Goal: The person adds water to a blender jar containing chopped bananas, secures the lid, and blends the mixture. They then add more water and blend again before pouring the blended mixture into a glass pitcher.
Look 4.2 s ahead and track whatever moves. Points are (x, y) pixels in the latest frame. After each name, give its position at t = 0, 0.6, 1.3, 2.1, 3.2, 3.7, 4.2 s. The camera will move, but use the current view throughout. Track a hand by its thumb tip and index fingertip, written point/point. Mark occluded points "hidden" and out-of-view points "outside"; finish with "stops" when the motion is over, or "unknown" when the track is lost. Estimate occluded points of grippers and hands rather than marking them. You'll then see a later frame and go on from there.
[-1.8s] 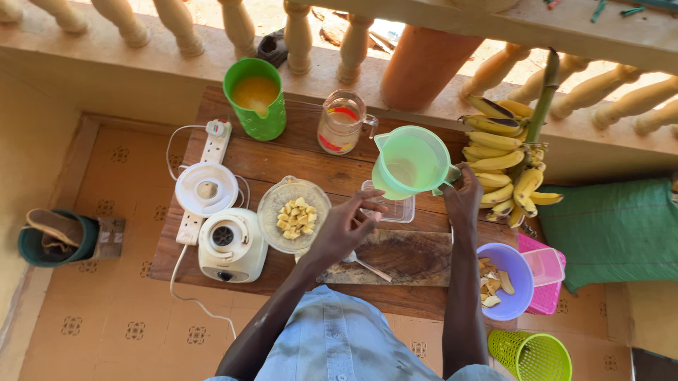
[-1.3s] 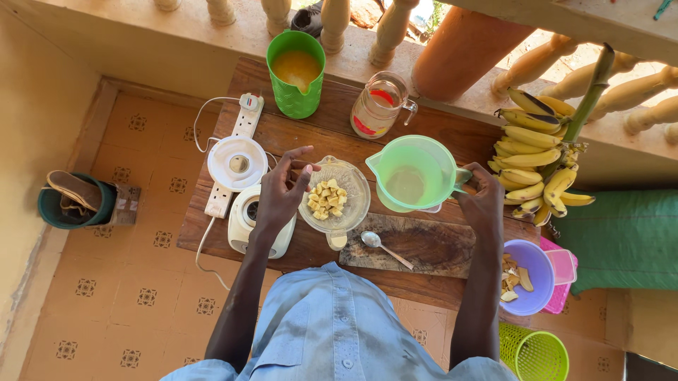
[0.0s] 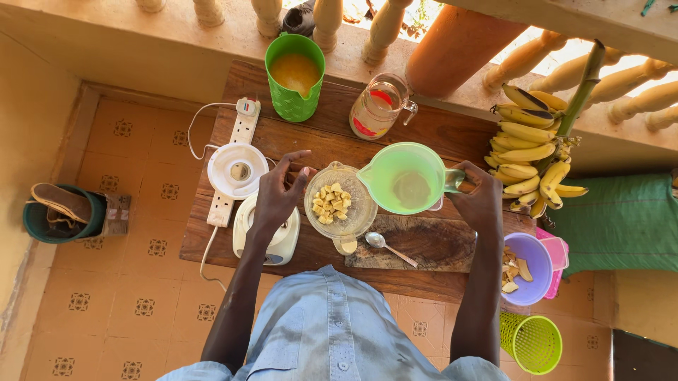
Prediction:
light green translucent measuring jug: (407, 179) (397, 169) (397, 169) (404, 176) (401, 183) stops
right hand: (440, 185)/(450, 174) (428, 171)/(437, 157) (428, 168)/(434, 154) (436, 175)/(442, 163) (434, 180)/(439, 168) stops

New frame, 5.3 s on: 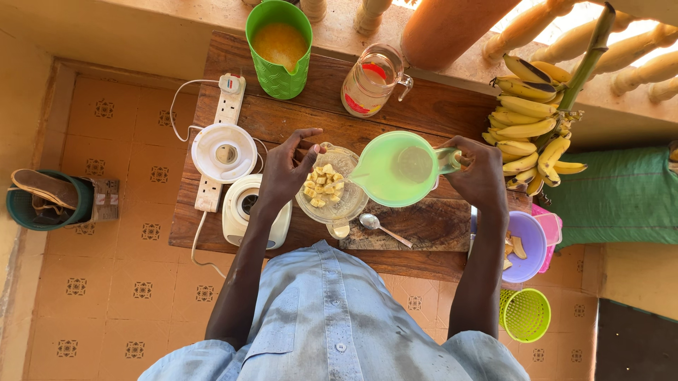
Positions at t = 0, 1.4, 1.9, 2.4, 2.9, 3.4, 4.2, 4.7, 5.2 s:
light green translucent measuring jug: (400, 169) (405, 166) (416, 146) (439, 121) (433, 115) (436, 105) stops
round white blender lid: (225, 152) (225, 152) (225, 152) (225, 152) (225, 152) (225, 152) (225, 152) (226, 144) (204, 128)
left hand: (321, 148)/(319, 131) (334, 149)/(334, 131) (369, 155)/(368, 136) (429, 154)/(432, 119) (421, 158)/(417, 128) (418, 156)/(420, 135) (187, 140)/(178, 140) (204, 153)/(196, 144) (179, 144)/(174, 133)
right hand: (436, 162)/(440, 149) (437, 170)/(447, 158) (442, 166)/(455, 157) (455, 144)/(466, 138) (443, 141)/(453, 136) (444, 158)/(453, 143) (234, 196)/(225, 193) (261, 208)/(254, 200) (253, 214)/(249, 206)

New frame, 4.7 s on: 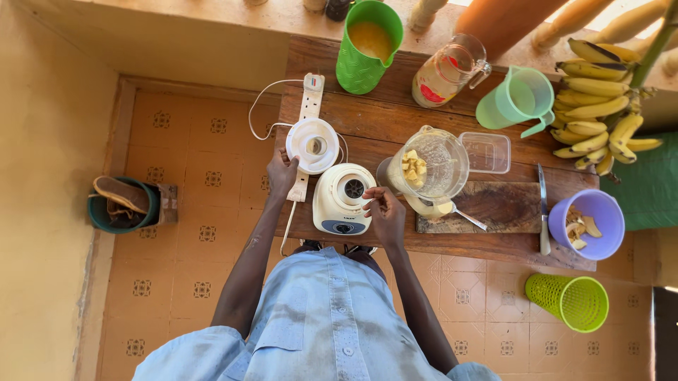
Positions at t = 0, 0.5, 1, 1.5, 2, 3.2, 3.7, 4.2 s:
round white blender lid: (314, 146) (318, 128) (402, 144) (422, 143) (446, 143) (439, 156) (433, 155) (450, 147)
clear blender jar with cream handle: (426, 167) (426, 167) (426, 167) (426, 167) (426, 167) (434, 169) (432, 169) (445, 165)
left hand: (298, 155)/(288, 148) (304, 143)/(291, 134) (380, 151)/(386, 133) (395, 135)/(412, 135) (454, 164)/(436, 116) (441, 185)/(458, 137) (425, 153)/(404, 139) (412, 186)/(403, 131)
right hand: (373, 200)/(367, 192) (378, 203)/(373, 197) (454, 169)/(447, 149) (484, 165)/(483, 145) (492, 162)/(482, 155) (456, 189)/(453, 176) (424, 193)/(448, 173) (453, 199)/(470, 165)

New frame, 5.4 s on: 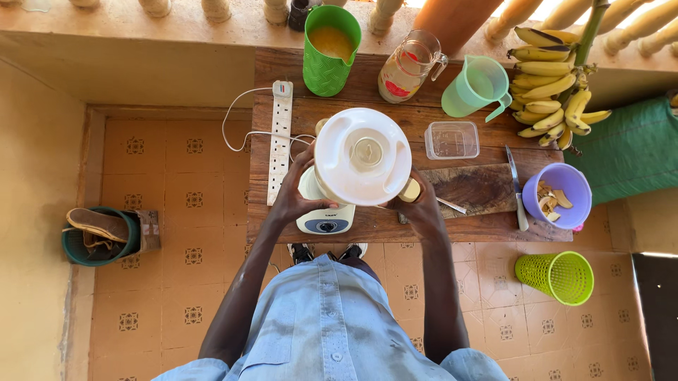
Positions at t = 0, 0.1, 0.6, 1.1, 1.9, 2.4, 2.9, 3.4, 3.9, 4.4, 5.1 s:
round white blender lid: (363, 156) (358, 162) (351, 158) (347, 144) (345, 143) (345, 147) (342, 145) (348, 145) (348, 146) (347, 145) (345, 141)
clear blender jar with cream handle: (355, 171) (350, 177) (348, 179) (346, 167) (343, 166) stops
left hand: (338, 210)/(316, 142) (334, 217)/(321, 145) (344, 212)/(332, 169) (346, 204)/(320, 164) (339, 211)/(332, 163) (348, 198)/(336, 172) (347, 198)/(333, 171) (351, 197)/(325, 163) (353, 197)/(322, 164) (353, 194)/(321, 165) (349, 201)/(309, 153)
right hand: (380, 204)/(388, 170) (379, 206)/(386, 169) (381, 204)/(384, 170) (329, 227)/(347, 189) (331, 223)/(337, 190) (332, 220)/(332, 188) (328, 218)/(328, 187) (330, 217)/(330, 188) (330, 215)/(334, 181) (328, 215)/(333, 179) (329, 215)/(362, 188)

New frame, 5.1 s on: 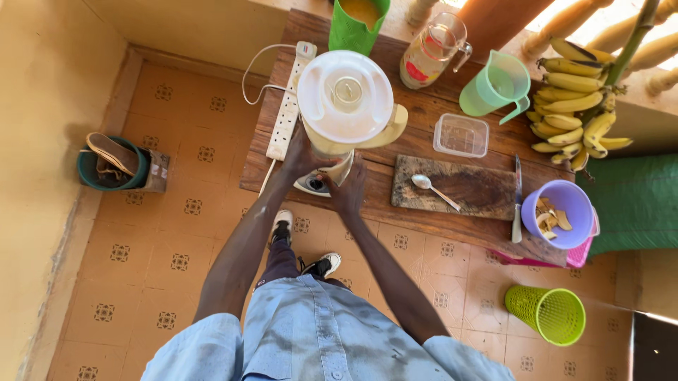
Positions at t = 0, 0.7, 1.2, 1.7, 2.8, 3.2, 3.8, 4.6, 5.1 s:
round white blender lid: (345, 96) (335, 109) stops
clear blender jar with cream handle: (340, 125) (330, 137) stops
left hand: (341, 163)/(312, 107) (301, 179)/(278, 136) (317, 200)/(306, 185) (319, 194)/(309, 186) (311, 195)/(308, 189) stops
right hand: (320, 176)/(358, 157) (356, 163)/(358, 168) (369, 111)/(375, 79) (362, 149)/(374, 100) (364, 141)/(372, 103) (365, 141)/(373, 104) (366, 138)/(374, 101) (367, 140)/(378, 103) (369, 142)/(379, 106)

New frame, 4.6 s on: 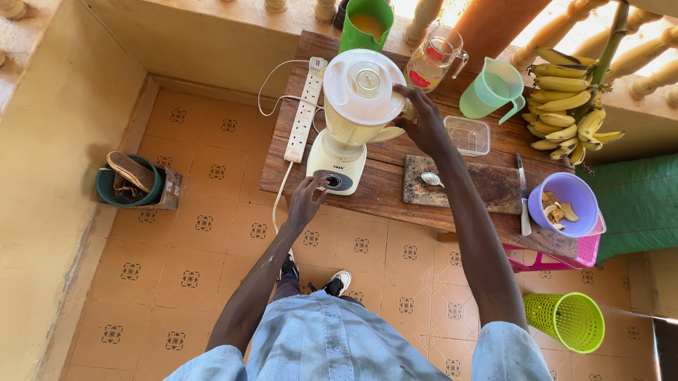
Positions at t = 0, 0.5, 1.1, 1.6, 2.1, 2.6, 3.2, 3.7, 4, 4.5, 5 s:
left hand: (326, 192)/(326, 181) (327, 190)/(327, 181) (333, 186)/(331, 179) (335, 184)/(333, 176) (336, 184)/(334, 175) (336, 184)/(333, 176) (335, 184)/(332, 178) (339, 170)/(337, 162) (345, 145)/(342, 135) (352, 118)/(352, 105) (340, 99)/(369, 84)
right hand: (385, 122)/(394, 88) (387, 125)/(395, 92) (391, 124)/(393, 91) (396, 118)/(393, 88) (398, 109)/(394, 78) (401, 105)/(397, 75) (401, 104)/(396, 76) (401, 112)/(395, 84) (400, 116)/(394, 88) stops

